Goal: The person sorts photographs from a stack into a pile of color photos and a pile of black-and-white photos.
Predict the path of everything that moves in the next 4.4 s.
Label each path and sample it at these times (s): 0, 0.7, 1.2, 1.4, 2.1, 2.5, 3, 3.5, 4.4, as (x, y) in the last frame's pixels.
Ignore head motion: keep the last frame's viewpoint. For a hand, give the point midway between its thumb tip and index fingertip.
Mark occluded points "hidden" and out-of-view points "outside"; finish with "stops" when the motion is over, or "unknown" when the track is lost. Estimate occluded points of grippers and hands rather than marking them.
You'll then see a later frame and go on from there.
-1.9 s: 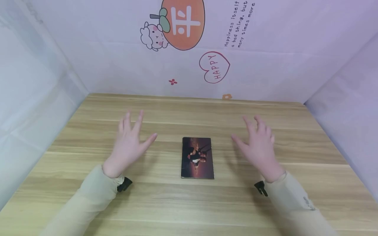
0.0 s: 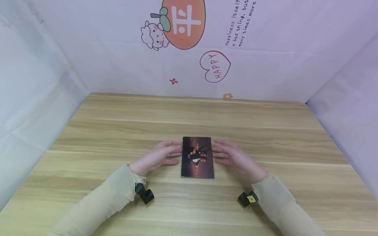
dark orange sunset color photo: (197, 157) (196, 156) (197, 156) (197, 154) (182, 141) (168, 134) (146, 134) (136, 135) (135, 139)
left hand: (184, 146) (184, 146) (185, 146) (185, 145) (171, 139) (157, 132) (137, 130) (128, 134) (128, 136)
right hand: (220, 143) (218, 144) (218, 143) (219, 142) (202, 135) (185, 127) (165, 126) (154, 129) (153, 135)

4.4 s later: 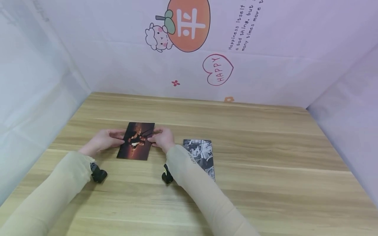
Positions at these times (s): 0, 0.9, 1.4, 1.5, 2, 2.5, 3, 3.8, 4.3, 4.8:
left hand: (129, 137) (129, 139) (129, 138) (129, 137) (133, 127) (155, 131) (172, 138) (187, 148) stops
right hand: (154, 136) (155, 137) (153, 134) (153, 133) (165, 128) (180, 129) (195, 137) (213, 145) (217, 148) (215, 150)

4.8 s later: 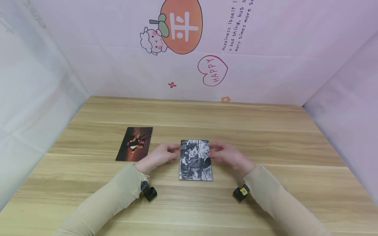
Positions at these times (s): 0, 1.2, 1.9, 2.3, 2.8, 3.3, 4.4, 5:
high-contrast black-and-white photo: (196, 160) (196, 159) (198, 151) (201, 151) (201, 149) (204, 148) (234, 148) (240, 151)
left hand: (184, 151) (185, 152) (187, 146) (189, 146) (190, 144) (193, 143) (219, 142) (224, 149)
right hand: (212, 150) (211, 149) (216, 142) (218, 142) (218, 141) (222, 141) (249, 142) (255, 143)

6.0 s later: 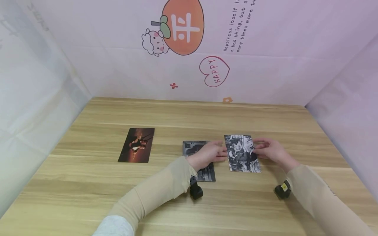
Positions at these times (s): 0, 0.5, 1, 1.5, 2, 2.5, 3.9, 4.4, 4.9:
gray black-and-white group photo: (198, 161) (198, 161) (198, 161) (198, 161) (198, 161) (198, 161) (199, 154) (202, 152) (205, 151)
left hand: (227, 146) (224, 143) (204, 141) (189, 146) (184, 147) (184, 151) (187, 147) (191, 146) (193, 145)
right hand: (256, 147) (252, 142) (234, 143) (221, 149) (217, 150) (216, 152) (218, 148) (220, 145) (223, 143)

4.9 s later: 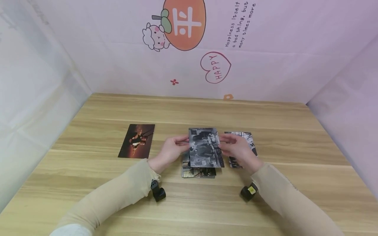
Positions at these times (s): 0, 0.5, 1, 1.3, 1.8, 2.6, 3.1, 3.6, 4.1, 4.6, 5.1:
gray black-and-white group photo: (206, 147) (210, 146) (222, 146) (229, 146) (239, 147) (243, 149) stops
left hand: (194, 141) (199, 141) (211, 140) (218, 140) (227, 143) (231, 145) (231, 146) (231, 146) (231, 146) (231, 144) (223, 142)
right hand: (223, 140) (229, 139) (240, 139) (247, 139) (256, 140) (260, 143) (258, 144) (257, 145) (257, 144) (254, 141) (246, 142)

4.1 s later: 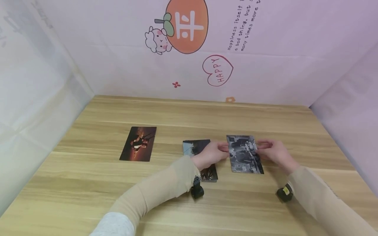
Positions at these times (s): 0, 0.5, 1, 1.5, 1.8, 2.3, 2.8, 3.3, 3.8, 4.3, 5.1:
left hand: (233, 149) (233, 147) (225, 146) (211, 145) (202, 145) (190, 147) (185, 150) (185, 152) (186, 153) (187, 153) (191, 149)
right hand: (259, 147) (256, 144) (248, 146) (234, 145) (227, 147) (223, 150) (219, 152) (217, 154) (216, 154) (217, 154) (218, 148)

